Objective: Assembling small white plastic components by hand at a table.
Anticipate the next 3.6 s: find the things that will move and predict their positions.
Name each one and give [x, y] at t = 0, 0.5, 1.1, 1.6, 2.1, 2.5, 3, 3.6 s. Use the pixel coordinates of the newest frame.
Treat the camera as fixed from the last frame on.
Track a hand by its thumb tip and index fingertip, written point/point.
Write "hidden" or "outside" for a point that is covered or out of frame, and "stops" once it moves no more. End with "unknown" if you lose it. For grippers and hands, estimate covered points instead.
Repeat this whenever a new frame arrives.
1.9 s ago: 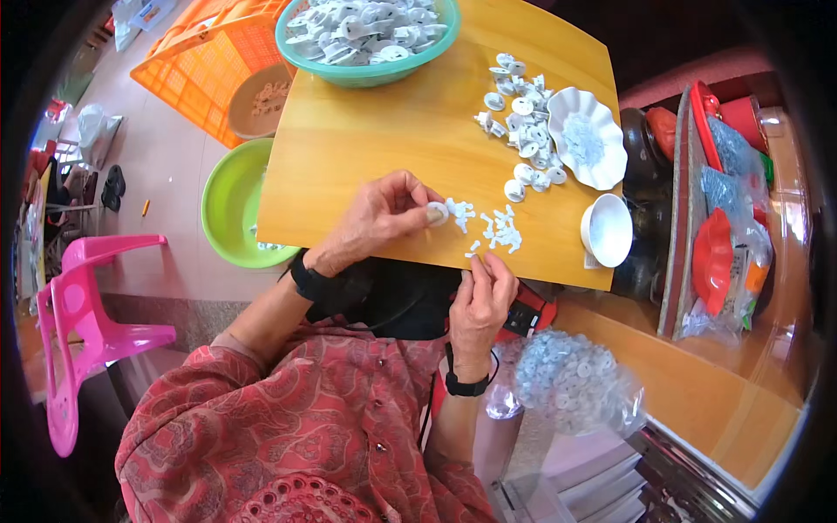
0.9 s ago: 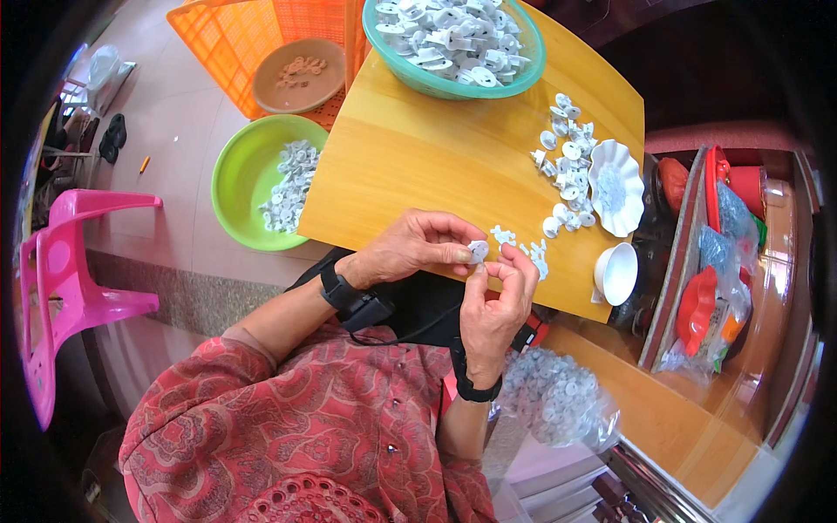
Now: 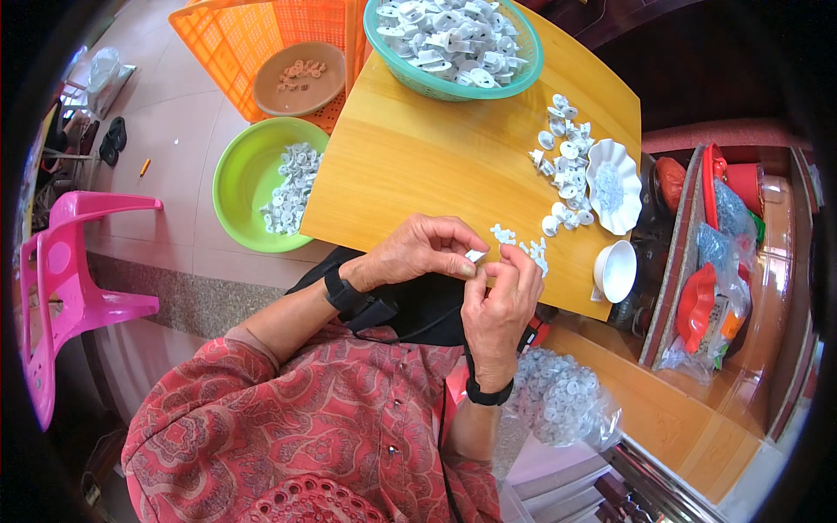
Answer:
white round plastic part: [475, 256] [475, 251] [476, 249] [475, 246] [485, 216] hidden hidden hidden
left hand: [470, 269]/[483, 250] [469, 249]/[481, 242] [468, 246]/[481, 241] [467, 243]/[479, 239] [483, 221]/[492, 218] [523, 72]/[509, 58] [551, 231]/[565, 223] [527, 219]/[537, 209]
right hand: [487, 269]/[495, 270] [485, 270]/[495, 265] [480, 263]/[487, 267] [482, 258]/[487, 263] [484, 260]/[488, 263] [493, 281]/[496, 283] [508, 291]/[515, 290] [499, 294]/[510, 274]

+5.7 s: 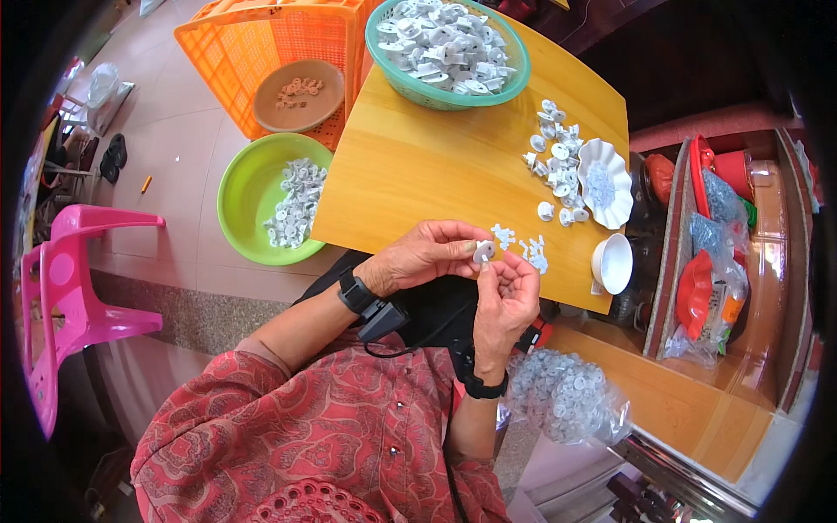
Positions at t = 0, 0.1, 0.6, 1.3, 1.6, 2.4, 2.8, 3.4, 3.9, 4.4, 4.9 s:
white round plastic part: [484, 252] [483, 253] [486, 257] [486, 252] [488, 235] hidden hidden hidden hidden hidden hidden
white round plastic part: [545, 211] [545, 211] [545, 211] [545, 211] [545, 211] [545, 211] [529, 210] [503, 210] [479, 226] stops
left hand: [469, 242]/[488, 237] [469, 245]/[488, 238] [474, 255]/[490, 247] [473, 249]/[490, 242] [478, 231]/[490, 228] [540, 198]/[546, 190] [532, 216]/[537, 213] [500, 214]/[501, 208] [473, 227]/[476, 220] unknown
right hand: [487, 264]/[504, 256] [488, 263]/[504, 256] [487, 261]/[503, 258] [488, 259]/[504, 254] [493, 263]/[506, 257] [516, 285]/[522, 282] [520, 288]/[525, 282] [502, 283]/[509, 272] [504, 291]/[518, 261] [501, 291]/[503, 268] [482, 287]/[493, 268]

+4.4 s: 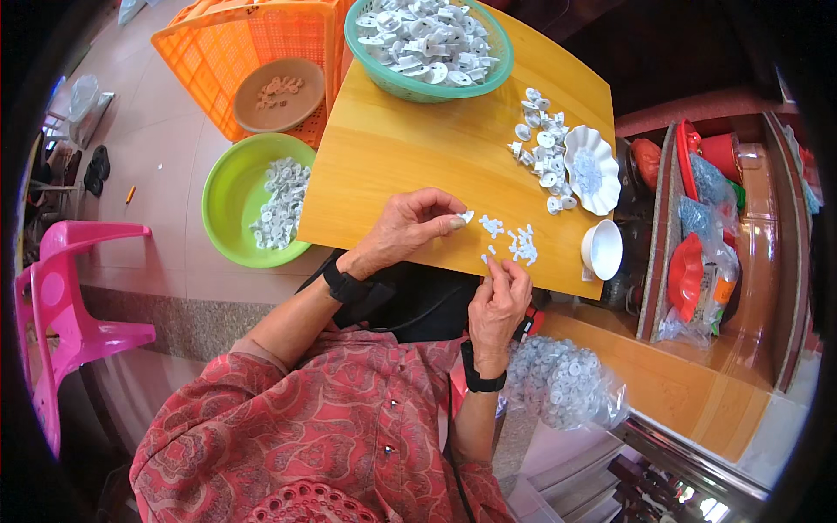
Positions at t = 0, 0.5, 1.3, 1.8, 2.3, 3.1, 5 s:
white round plastic part: [466, 217] [464, 216] [465, 240] [466, 246] [466, 251] [463, 249] hidden
tiny white plastic pin: [485, 258] [481, 258] [484, 254] [472, 256] [469, 260] [466, 256] hidden
right hand: [491, 282]/[492, 259] [473, 279]/[482, 260] [486, 258]/[488, 256] [473, 260]/[475, 263] [470, 264]/[477, 269] [466, 263]/[471, 266] [534, 214]/[577, 205]

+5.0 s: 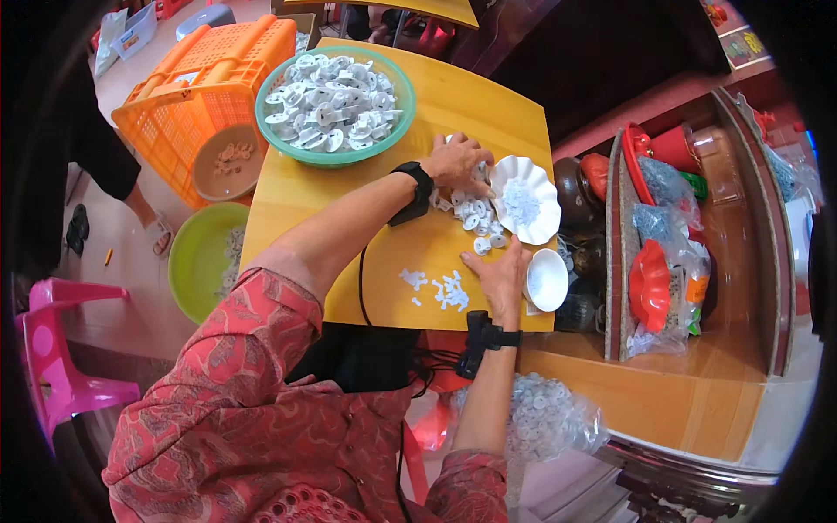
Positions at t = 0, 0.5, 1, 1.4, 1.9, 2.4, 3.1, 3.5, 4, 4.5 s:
pile of white plastic parts: [471, 205] [459, 220] [427, 226] [421, 226] [417, 212] stops
white round plastic part: hidden hidden hidden hidden hidden [394, 253] [387, 267] [380, 297] stops
tiny white plastic pin: [416, 302] [416, 302] [416, 302] [416, 302] [416, 302] hidden hidden [416, 314] [395, 309] [397, 312]
left hand: [487, 198]/[487, 164] [468, 208]/[475, 190] [437, 215]/[441, 193] [423, 203]/[432, 192] [388, 244]/[385, 239] [392, 267]/[395, 249] [383, 272]/[380, 263] [368, 298]/[377, 287] [367, 308]/[382, 283] [366, 305]/[385, 284]
right hand: [468, 257]/[514, 239] [457, 253]/[498, 226] [432, 250]/[469, 214] [436, 258]/[466, 214] [465, 289]/[476, 275] [419, 323]/[423, 298] [415, 326]/[421, 326] [418, 315]/[419, 310] [402, 311]/[401, 306] [399, 315]/[400, 317]

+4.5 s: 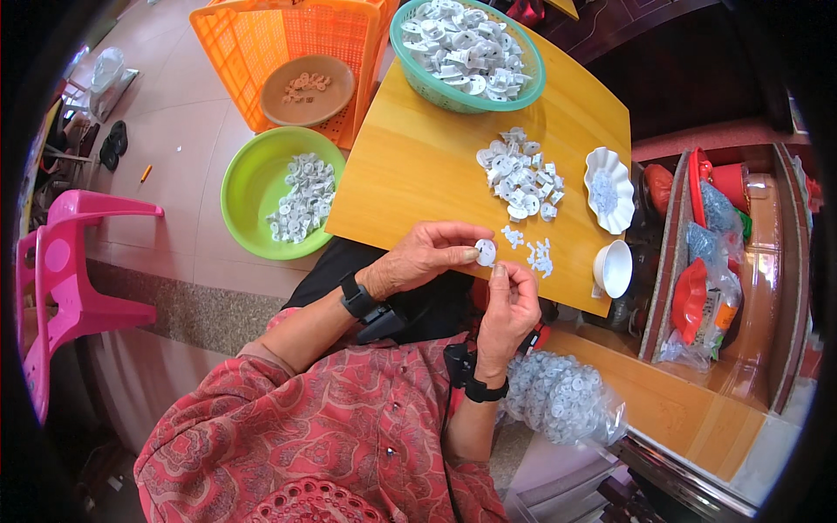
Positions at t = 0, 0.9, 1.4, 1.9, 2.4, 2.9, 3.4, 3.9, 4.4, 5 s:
white round plastic part: [485, 252] [488, 257] [485, 255] [487, 217] hidden hidden hidden hidden hidden hidden
white round plastic part: hidden hidden hidden hidden hidden hidden [496, 198] [487, 218] [483, 241] [479, 244]
tiny white plastic pin: hidden hidden hidden hidden hidden hidden [508, 260] [499, 269] [496, 278] [492, 271]
left hand: [470, 251]/[488, 235] [476, 259]/[493, 243] [473, 253]/[490, 240] [484, 221]/[493, 209] [508, 109]/[501, 94] [499, 204]/[502, 191] [491, 206]/[498, 189] [483, 218]/[476, 208] [473, 236]/[480, 227] [466, 237]/[481, 228]
right hand: [499, 268]/[497, 271] [494, 264]/[497, 264] [494, 264]/[496, 265] [493, 262]/[494, 260] [497, 273]/[500, 270] [511, 267]/[515, 254] [504, 283]/[515, 264] [495, 286]/[504, 272] [499, 280]/[509, 276] [494, 284]/[502, 279]

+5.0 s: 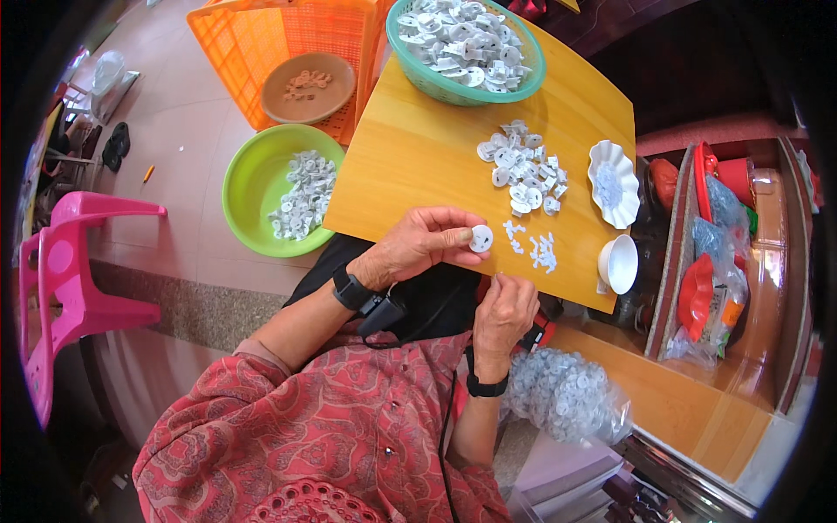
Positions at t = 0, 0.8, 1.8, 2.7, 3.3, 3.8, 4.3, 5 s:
white round plastic part: hidden hidden hidden hidden hidden [497, 170] [493, 191] [484, 241]
tiny white plastic pin: hidden hidden hidden hidden hidden [512, 260] [504, 279] [495, 256]
left hand: [466, 231]/[482, 222] [469, 240]/[485, 234] [471, 238]/[485, 236] [478, 239]/[487, 236] [511, 108]/[500, 91] [495, 178]/[492, 168] [496, 193]/[481, 188] [470, 232]/[485, 226]
right hand: [497, 279]/[504, 274] [490, 256]/[493, 258] [487, 256]/[493, 257] [486, 256]/[493, 257] [519, 271]/[523, 267] [511, 280]/[521, 262] [507, 283]/[512, 277] [499, 262]/[500, 253]

